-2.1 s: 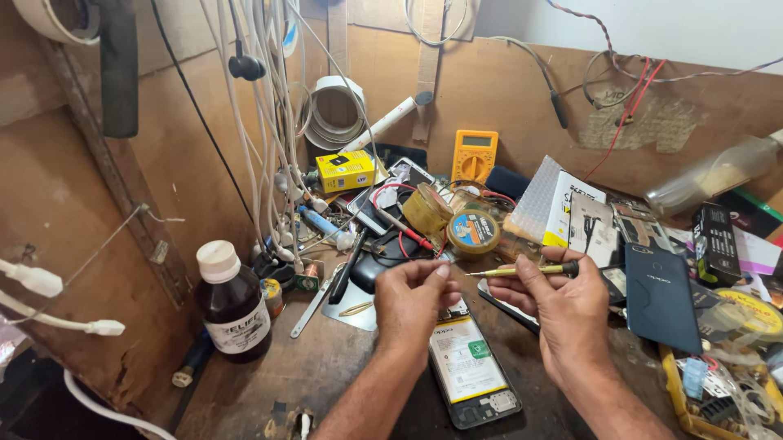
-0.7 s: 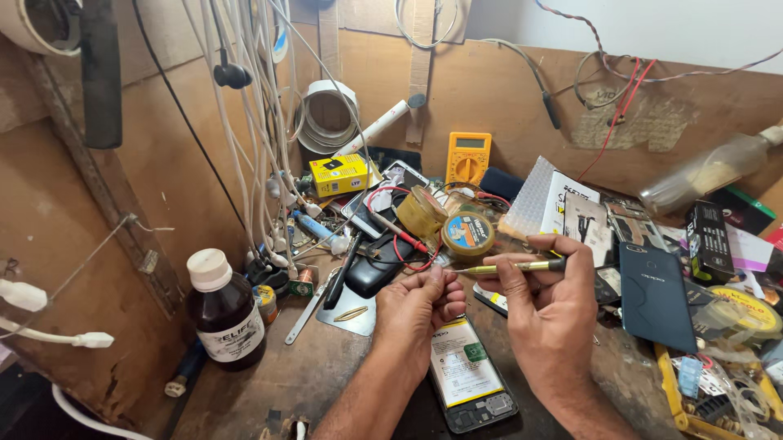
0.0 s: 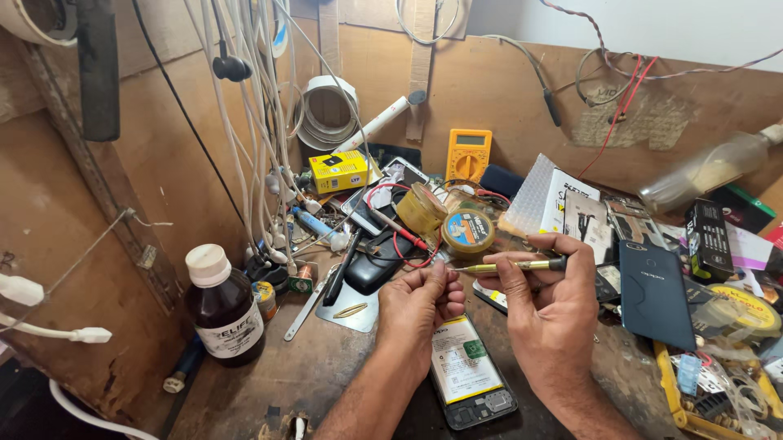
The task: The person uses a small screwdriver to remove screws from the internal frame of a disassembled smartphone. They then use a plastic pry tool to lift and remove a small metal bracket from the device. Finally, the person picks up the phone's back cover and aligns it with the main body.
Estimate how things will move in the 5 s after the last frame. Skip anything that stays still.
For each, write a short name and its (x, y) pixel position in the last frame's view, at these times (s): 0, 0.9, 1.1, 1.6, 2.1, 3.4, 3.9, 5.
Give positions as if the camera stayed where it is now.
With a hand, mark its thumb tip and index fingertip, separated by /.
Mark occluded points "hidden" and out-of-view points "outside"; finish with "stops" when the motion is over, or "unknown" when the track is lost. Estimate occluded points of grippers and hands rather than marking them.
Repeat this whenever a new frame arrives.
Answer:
small yellow screwdriver: (514, 265) (508, 269) (506, 270) (501, 259) (504, 255) (487, 282) (484, 285) (463, 272)
left hand: (440, 262)/(455, 276) (446, 264)/(456, 278) (446, 264)/(456, 278) (443, 263)/(454, 276) (432, 259)/(456, 278) (438, 301)/(422, 301) stops
right hand: (502, 264)/(530, 242) (497, 269)/(523, 248) (491, 274)/(519, 248) (483, 257)/(515, 237) (492, 250)/(522, 229) (475, 289)/(486, 253) (475, 293)/(484, 257) (444, 284)/(460, 250)

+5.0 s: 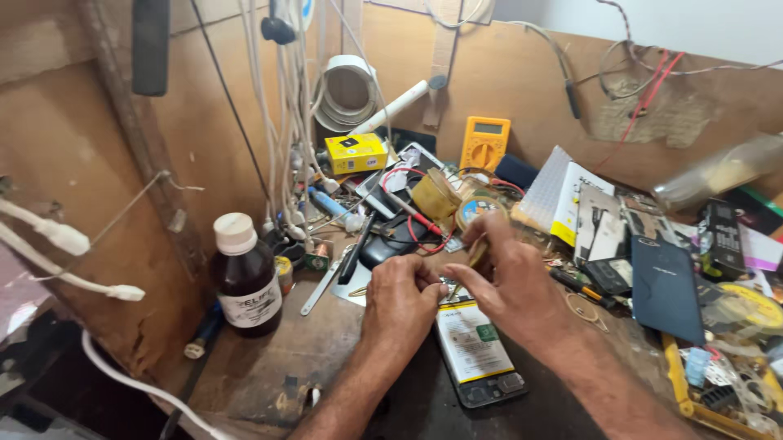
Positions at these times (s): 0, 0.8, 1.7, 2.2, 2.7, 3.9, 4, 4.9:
small yellow screwdriver: (473, 260) (468, 258) (468, 266) (515, 293) hidden hidden hidden hidden
opened smartphone body: (475, 342) (475, 342) (475, 342) (480, 347) (485, 338) (497, 314) (501, 313) (511, 317)
left hand: (442, 287)/(429, 285) (442, 285)/(426, 281) (439, 291)/(416, 264) (468, 355)/(415, 260) (460, 298)/(448, 273) (484, 259)/(489, 260) (483, 254)/(489, 261) (500, 249)/(505, 264)
right hand: (453, 271)/(471, 238) (452, 272)/(461, 244) (445, 265)/(462, 244) (508, 301)/(518, 297) (484, 281)/(487, 283) (508, 254)/(509, 254) (511, 254)/(510, 253) (518, 251)/(512, 250)

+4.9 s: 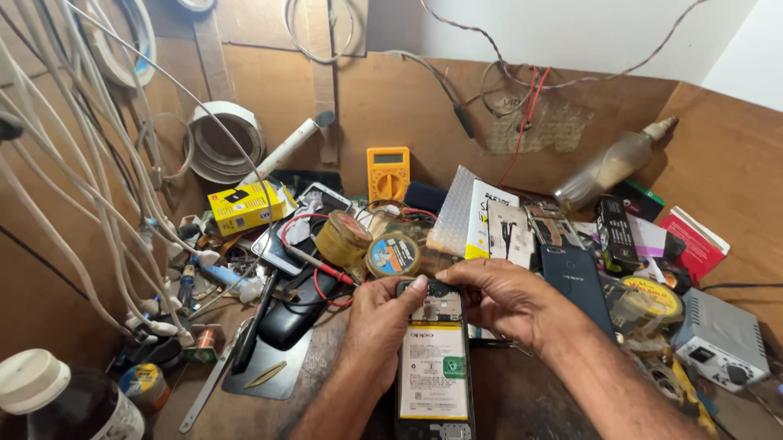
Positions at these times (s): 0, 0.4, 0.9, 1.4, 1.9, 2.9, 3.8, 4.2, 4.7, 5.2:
opened smartphone body: (434, 364) (429, 361) (428, 356) (408, 319) (416, 298) (432, 313) (413, 301) (413, 300) (423, 304) (410, 302)
dark blue phone back cover: (575, 286) (575, 286) (575, 286) (575, 286) (575, 286) (567, 273) (414, 290) (412, 290) (422, 302) (409, 300)
left hand: (424, 276)/(433, 289) (421, 276)/(434, 282) (421, 272)/(432, 276) (364, 251)/(377, 254) (406, 261)/(415, 254) (369, 255)/(422, 253) (360, 254)/(412, 239) (363, 255)/(413, 243) (411, 269)/(418, 257) (411, 272)/(410, 250)
right hand: (444, 273)/(439, 272) (450, 269)/(436, 267) (454, 262)/(441, 262) (451, 353)/(440, 358) (463, 327)/(452, 330) (545, 284)/(583, 283) (413, 317)/(441, 249) (406, 318)/(435, 257) (452, 290)/(459, 280) (449, 300)/(432, 319)

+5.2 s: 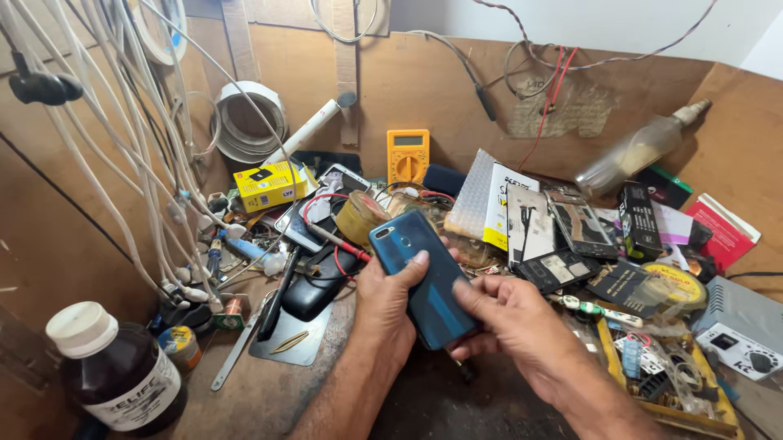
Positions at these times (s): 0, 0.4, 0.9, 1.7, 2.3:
opened smartphone body: (427, 281) (424, 279) (420, 280) (442, 259) (414, 226)
dark blue phone back cover: (427, 279) (424, 277) (420, 278) (444, 254) (415, 221)
left hand: (428, 254)/(427, 233) (424, 255)/(425, 234) (424, 256)/(425, 235) (393, 217)/(396, 224) (421, 238)/(397, 179)
right hand: (465, 283)/(448, 302) (476, 291)/(444, 308) (469, 295)/(440, 308) (486, 274)/(466, 284) (443, 237)/(428, 241)

